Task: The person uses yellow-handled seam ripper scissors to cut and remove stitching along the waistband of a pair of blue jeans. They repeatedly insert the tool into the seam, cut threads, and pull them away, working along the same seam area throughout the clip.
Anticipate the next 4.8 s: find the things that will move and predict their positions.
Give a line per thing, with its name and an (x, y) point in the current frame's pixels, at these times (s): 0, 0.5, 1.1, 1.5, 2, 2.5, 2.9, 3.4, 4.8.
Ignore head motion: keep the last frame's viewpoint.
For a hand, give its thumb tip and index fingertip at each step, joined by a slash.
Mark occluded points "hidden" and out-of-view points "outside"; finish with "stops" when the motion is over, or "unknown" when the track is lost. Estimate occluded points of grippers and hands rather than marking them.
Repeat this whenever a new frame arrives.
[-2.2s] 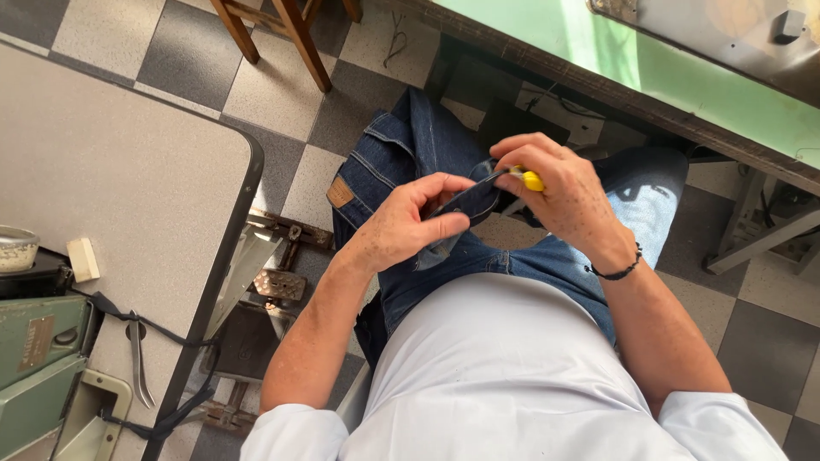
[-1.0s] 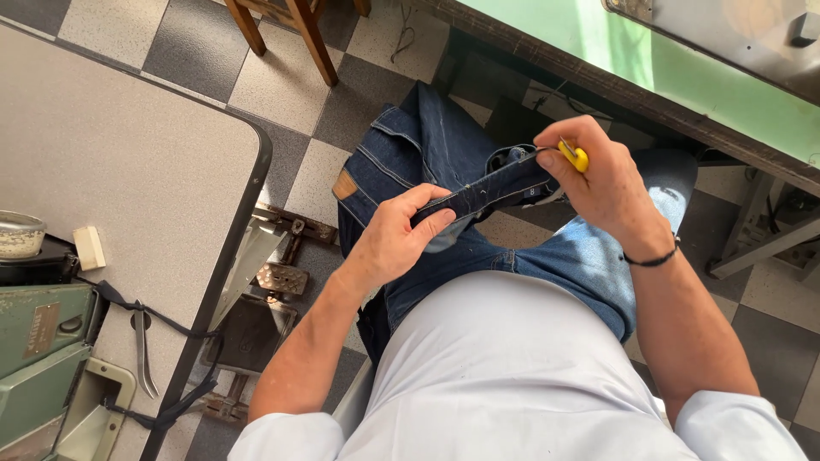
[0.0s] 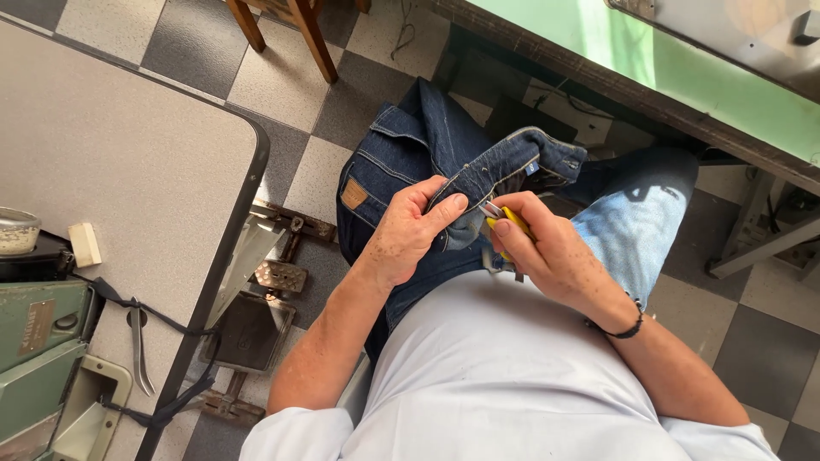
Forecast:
yellow-handled thread snips: (507, 223) (503, 221) (500, 220) (500, 218) (517, 219) (523, 216) (514, 225) (510, 226) (535, 224)
left hand: (473, 196)/(477, 200) (470, 198)/(472, 201) (470, 199)/(468, 208) (472, 197)/(474, 206) (475, 214)/(476, 215) (467, 204)/(469, 205) (472, 217)/(467, 214) (471, 214)/(468, 211) (477, 212)/(474, 215)
right hand: (503, 225)/(489, 209) (500, 229)/(488, 207) (494, 228)/(486, 207) (498, 219)/(489, 200) (494, 220)/(500, 193) (521, 226)/(500, 204) (503, 229)/(489, 209) (499, 235)/(490, 208) (502, 223)/(517, 193)

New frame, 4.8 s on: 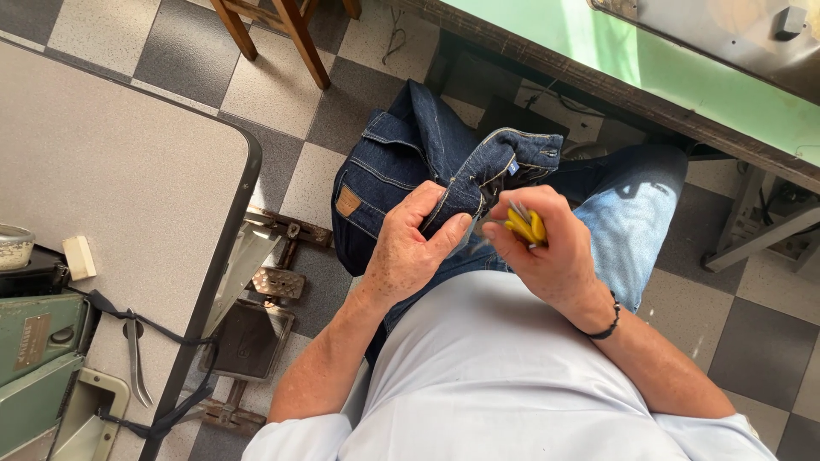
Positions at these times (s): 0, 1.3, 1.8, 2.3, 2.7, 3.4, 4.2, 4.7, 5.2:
dark blue jeans: (415, 161) (416, 162) (418, 162) (416, 161) (416, 162) (417, 160) (416, 164) (419, 160) (469, 191)
yellow-handled thread snips: (524, 224) (521, 202) (511, 226) (508, 226) (507, 237) (511, 227) (513, 236) (507, 226) (566, 253)
left hand: (467, 213)/(464, 216) (471, 211)/(470, 213) (470, 213)/(467, 215) (473, 213)/(471, 215) (472, 217)/(473, 218) (472, 214)/(473, 214) (477, 216)/(481, 215) (476, 214)/(476, 215) (527, 249)/(542, 229)
right hand: (492, 224)/(505, 194) (520, 205)/(505, 185) (503, 231)/(488, 206) (501, 230)/(490, 206) (510, 224)/(486, 217) (507, 231)/(488, 212) (516, 223)/(495, 215) (492, 232)/(494, 193) (550, 256)/(553, 237)

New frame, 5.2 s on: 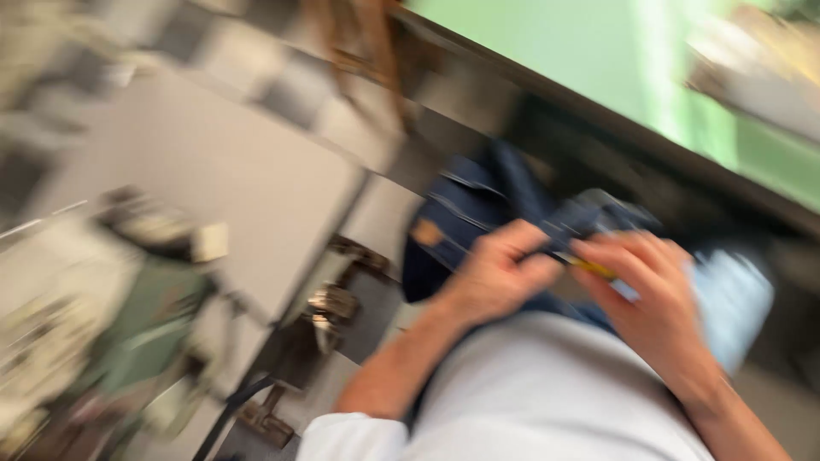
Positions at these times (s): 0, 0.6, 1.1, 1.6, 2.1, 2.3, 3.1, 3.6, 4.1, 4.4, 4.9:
dark blue jeans: (493, 205) (497, 210) (457, 164) (453, 167) (453, 170) (453, 169) (450, 170) (449, 170) (447, 169) (447, 179) (467, 224)
yellow-handled thread snips: (589, 266) (582, 274) (537, 217) (537, 220) (541, 232) (571, 222) (590, 190) (533, 233) (533, 230) (536, 234) (539, 272)
left hand: (550, 262)/(566, 242) (550, 258)/(548, 260) (499, 212)/(502, 210) (498, 219)/(499, 217) (499, 220)/(499, 218) (500, 221)/(502, 219) (498, 207)/(500, 209) (497, 210)/(499, 209) (496, 209)/(492, 215) (501, 214)/(493, 223) (515, 248)/(511, 258)
right hand: (573, 269)/(577, 251) (574, 279)/(573, 260) (517, 226)/(520, 193) (516, 227)/(526, 191) (523, 241)/(530, 214) (521, 231)/(535, 190) (553, 188)/(542, 185) (532, 234)/(514, 216) (528, 232)/(509, 215) (528, 232)/(510, 225) (542, 262)/(521, 264)

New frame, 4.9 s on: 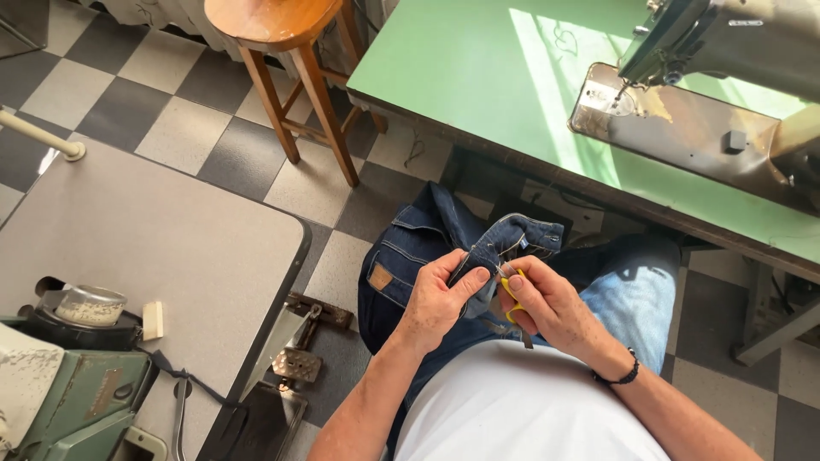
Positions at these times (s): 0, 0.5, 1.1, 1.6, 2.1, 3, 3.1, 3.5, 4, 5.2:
dark blue jeans: (439, 243) (424, 248) (428, 198) (424, 193) stops
yellow-handled thread snips: (512, 292) (508, 290) (515, 254) (512, 255) (515, 255) (516, 256) (512, 259) (523, 256) (542, 253) (522, 260)
left hand: (489, 268)/(484, 278) (487, 263)/(483, 277) (484, 231)/(484, 236) (479, 232)/(479, 238) (475, 234)/(472, 245) (476, 235)/(471, 247) (479, 234)/(473, 247) (481, 235)/(479, 244) (467, 234)/(469, 240) (477, 241)/(479, 243)
right hand: (515, 281)/(495, 284) (517, 277)/(500, 280) (517, 256)/(499, 239) (515, 258)/(494, 241) (509, 257)/(492, 236) (501, 254)/(498, 242) (513, 250)/(500, 249) (509, 249)/(506, 248) (545, 258)/(524, 247) (511, 263)/(496, 247)

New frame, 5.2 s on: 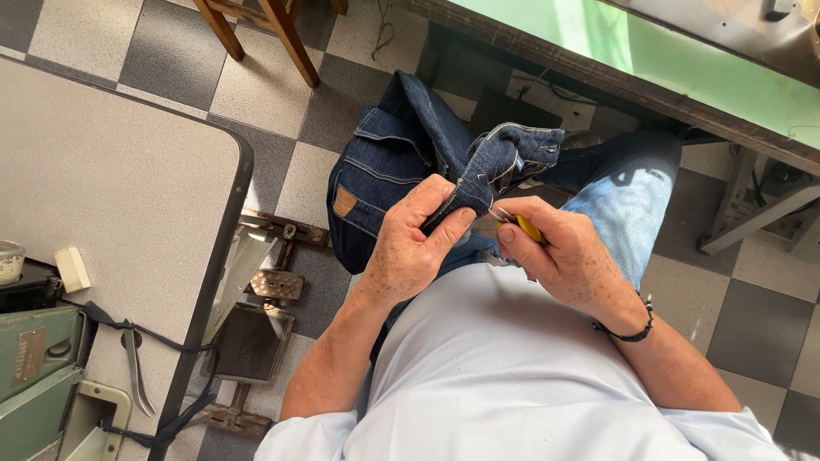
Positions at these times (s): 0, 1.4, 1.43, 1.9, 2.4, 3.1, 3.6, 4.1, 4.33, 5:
yellow-handled thread snips: (519, 225) (519, 232) (526, 233) (523, 226) (523, 227) (534, 236) (533, 240) (530, 229) (628, 239) (529, 233)
left hand: (471, 207)/(474, 210) (479, 212)/(479, 219) (480, 213)/(478, 220) (475, 206)/(476, 215) (479, 211)/(478, 220) (489, 208)/(489, 218) (485, 207)/(486, 217) (488, 213)/(487, 222) (466, 211)/(464, 218) (478, 213)/(480, 217)
right hand: (508, 229)/(491, 213) (523, 226)/(496, 226) (528, 224)/(499, 224) (516, 229)/(494, 217) (515, 232)/(493, 221) (539, 216)/(510, 229) (530, 218)/(506, 230) (517, 229)/(509, 235) (648, 199)/(624, 227) (512, 234)/(499, 219)

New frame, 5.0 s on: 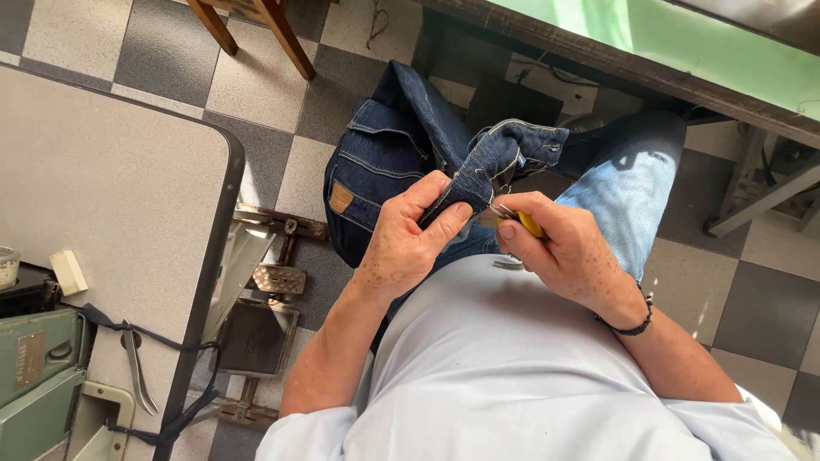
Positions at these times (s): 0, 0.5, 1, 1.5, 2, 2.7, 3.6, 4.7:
left hand: (470, 204)/(472, 208) (474, 207)/(478, 210) (478, 210)/(483, 215) (476, 208)/(481, 213) (478, 211)/(484, 215) (476, 205)/(479, 212) (476, 202)/(477, 206) (486, 208)/(485, 215)
right hand: (507, 225)/(493, 210) (511, 226)/(491, 211) (518, 218)/(494, 222) (514, 229)/(488, 219) (515, 230)/(488, 222) (524, 214)/(497, 223) (521, 218)/(512, 183) (512, 219)/(511, 188)

